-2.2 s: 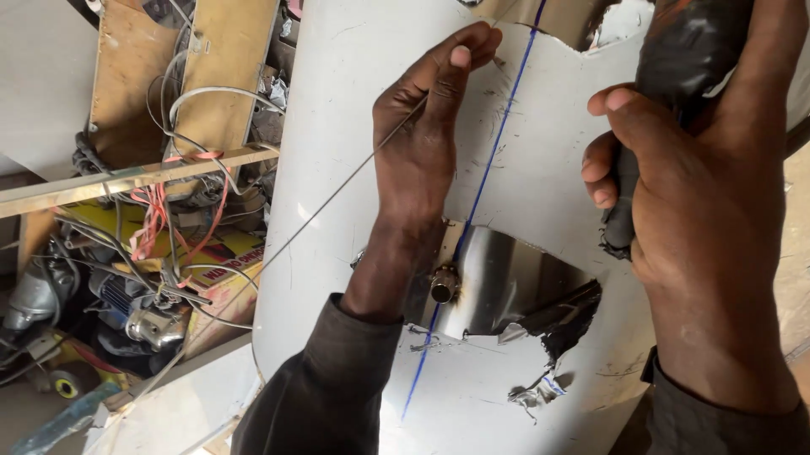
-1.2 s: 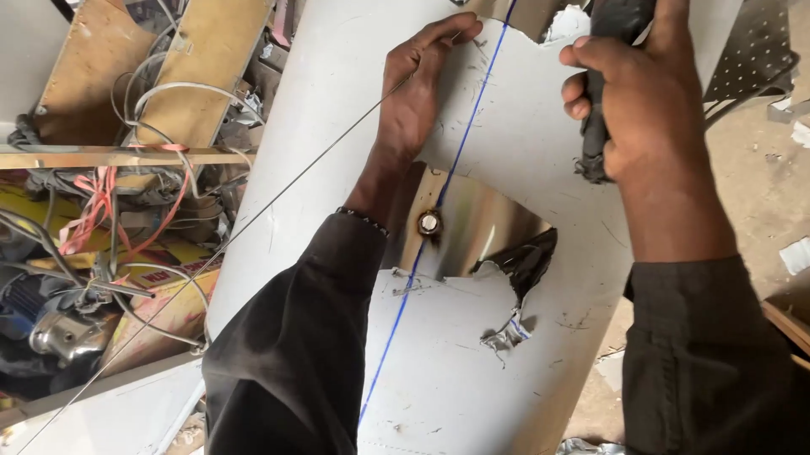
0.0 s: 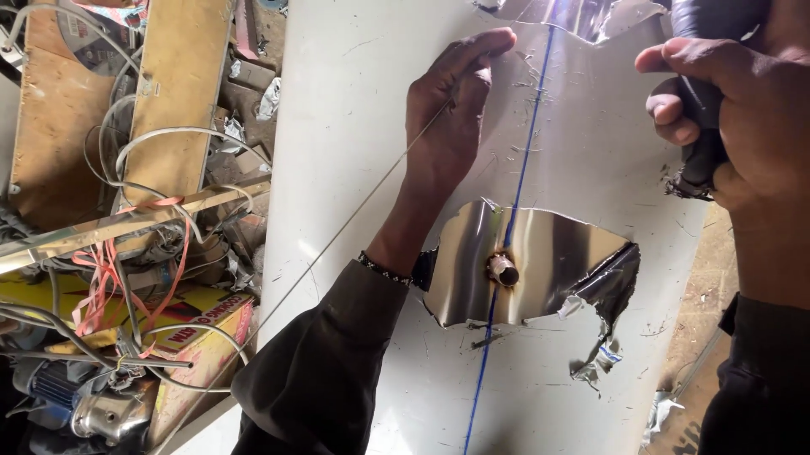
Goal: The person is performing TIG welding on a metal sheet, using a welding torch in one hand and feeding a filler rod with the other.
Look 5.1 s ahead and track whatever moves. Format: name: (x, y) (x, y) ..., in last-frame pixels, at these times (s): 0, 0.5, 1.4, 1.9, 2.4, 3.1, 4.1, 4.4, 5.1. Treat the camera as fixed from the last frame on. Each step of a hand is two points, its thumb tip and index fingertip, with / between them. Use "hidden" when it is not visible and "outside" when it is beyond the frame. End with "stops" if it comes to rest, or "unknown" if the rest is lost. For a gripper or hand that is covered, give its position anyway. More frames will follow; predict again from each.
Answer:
black TIG welding torch: (711, 25) (715, 26) hidden hidden outside (754, 18) (732, 25) (728, 24) (720, 29)
long thin metal filler rod: (329, 246) (331, 248) (288, 264) (291, 273) (308, 274) (322, 254) (335, 245) (338, 242) (347, 238)
left hand: (474, 83)/(511, 44) (483, 80)/(516, 43) (488, 59)/(524, 38) (491, 66)/(528, 45) (471, 77)/(507, 51) (477, 75)/(515, 48) (482, 85)/(523, 41) (491, 72)/(525, 34) (492, 72)/(528, 31)

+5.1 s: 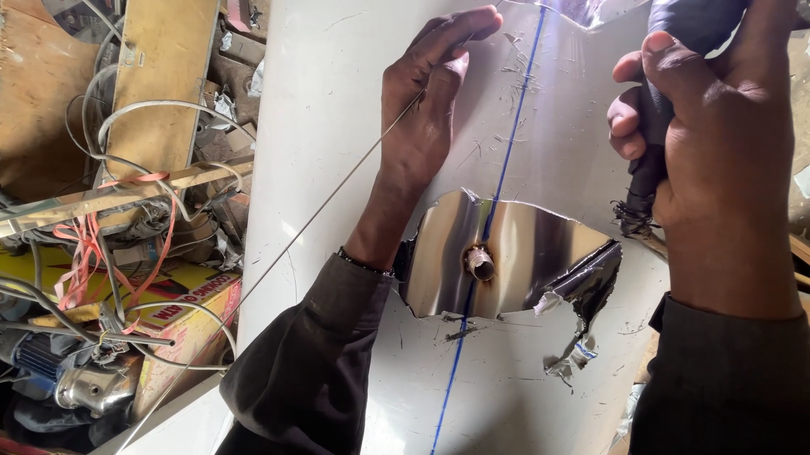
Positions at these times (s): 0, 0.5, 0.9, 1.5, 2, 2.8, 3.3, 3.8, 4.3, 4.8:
black TIG welding torch: (690, 25) (684, 31) (674, 34) (661, 37) (645, 39) (628, 45) (617, 49) (602, 53) (604, 60) (612, 58)
left hand: (458, 60)/(495, 19) (454, 66)/(494, 33) (459, 56)/(496, 25) (458, 57)/(494, 23) (455, 50)/(491, 17) (460, 35)/(492, 14) (460, 37)/(494, 16) stops
right hand: (653, 51)/outside (646, 51)/outside (633, 58)/outside (613, 59)/outside (599, 63)/outside (588, 74)/outside (579, 85)/outside (558, 83)/outside (556, 80)/(663, 1) (563, 74)/outside

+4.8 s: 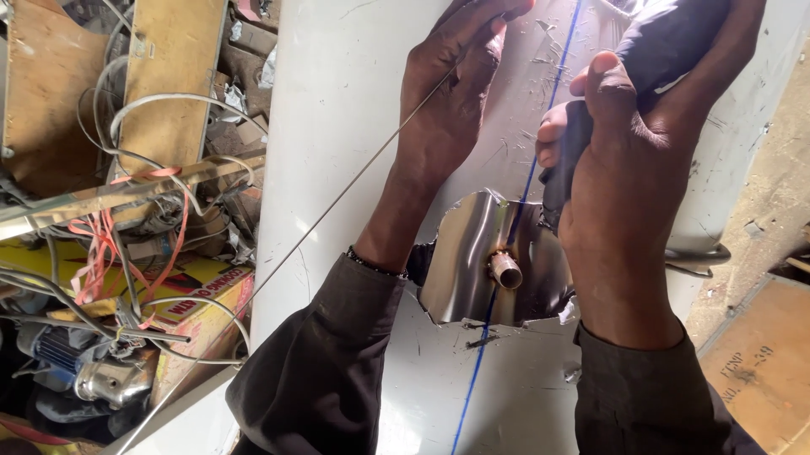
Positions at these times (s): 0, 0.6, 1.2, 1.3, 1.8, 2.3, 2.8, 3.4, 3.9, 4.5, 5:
black TIG welding torch: (666, 51) (641, 18) (574, 1) (569, 1) (582, 5) (572, 11) (568, 5) outside outside outside outside
long thin metal filler rod: (316, 224) (257, 150) (233, 126) (241, 126) (239, 122) (236, 104) (214, 68) (209, 33) (198, 15) outside outside
left hand: (491, 34)/(530, 10) outside outside outside outside outside outside outside outside outside outside
right hand: (608, 69)/outside (579, 46)/outside (532, 16)/outside (527, 11)/outside (533, 24)/outside (525, 28)/outside (520, 12)/outside (497, 2)/outside outside outside outside

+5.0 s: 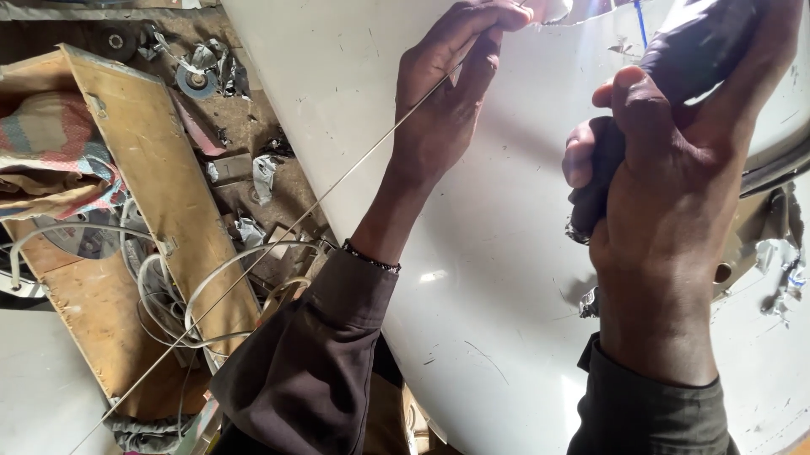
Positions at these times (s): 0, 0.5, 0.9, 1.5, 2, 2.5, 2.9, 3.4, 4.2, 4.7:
black TIG welding torch: (686, 66) (691, 70) (687, 64) (667, 28) (645, 26) (633, 26) (623, 20) (599, 21) (572, 24) (567, 19)
long thin metal filler rod: (306, 212) (307, 228) (296, 213) (270, 156) (260, 139) (242, 117) (228, 93) (217, 74) (217, 54) (216, 40)
left hand: (492, 36)/(525, 24) (505, 44)/(535, 28) (501, 30)/(532, 11) outside outside outside outside outside outside outside
right hand: (634, 88)/outside (634, 96)/outside (631, 84)/outside (615, 46)/(658, 26) (596, 49)/(617, 65) (584, 44)/(614, 48) (571, 47)/(573, 68) (546, 42)/(561, 51) (521, 36)/outside (509, 33)/outside

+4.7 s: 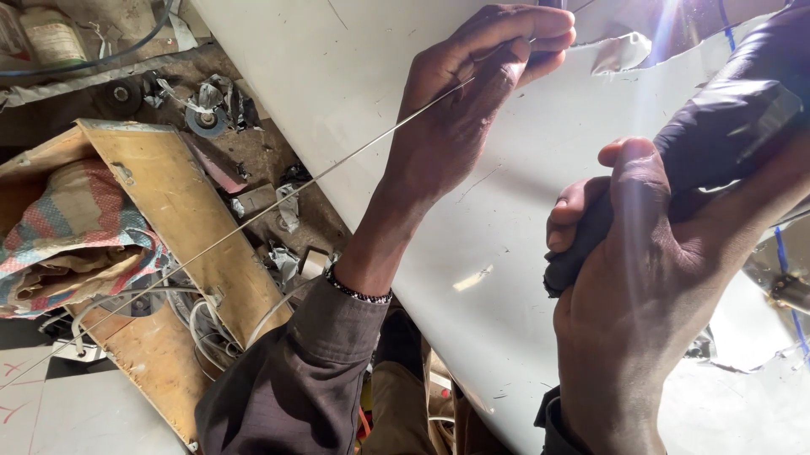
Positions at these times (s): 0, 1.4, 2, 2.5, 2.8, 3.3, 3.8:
black TIG welding torch: (711, 142) (661, 146) (660, 141) (652, 135) (653, 133) (641, 131) (638, 129)
long thin metal filler rod: (289, 195) (293, 186) (292, 179) (290, 176) (288, 174) (283, 180) (281, 180)
left hand: (522, 52)/(564, 27) (520, 44)/(561, 22) (519, 40)/(563, 14) (517, 39)/(561, 9) (520, 37)/(562, 8) (520, 33)/(565, 6) (513, 25)/(552, 6)
right hand: (633, 158)/(773, 98) (584, 168)/(763, 117) (583, 157)/(753, 107) (578, 160)/(745, 114) (587, 147)/(756, 115) (568, 149)/(759, 111) (578, 117)/(754, 114)

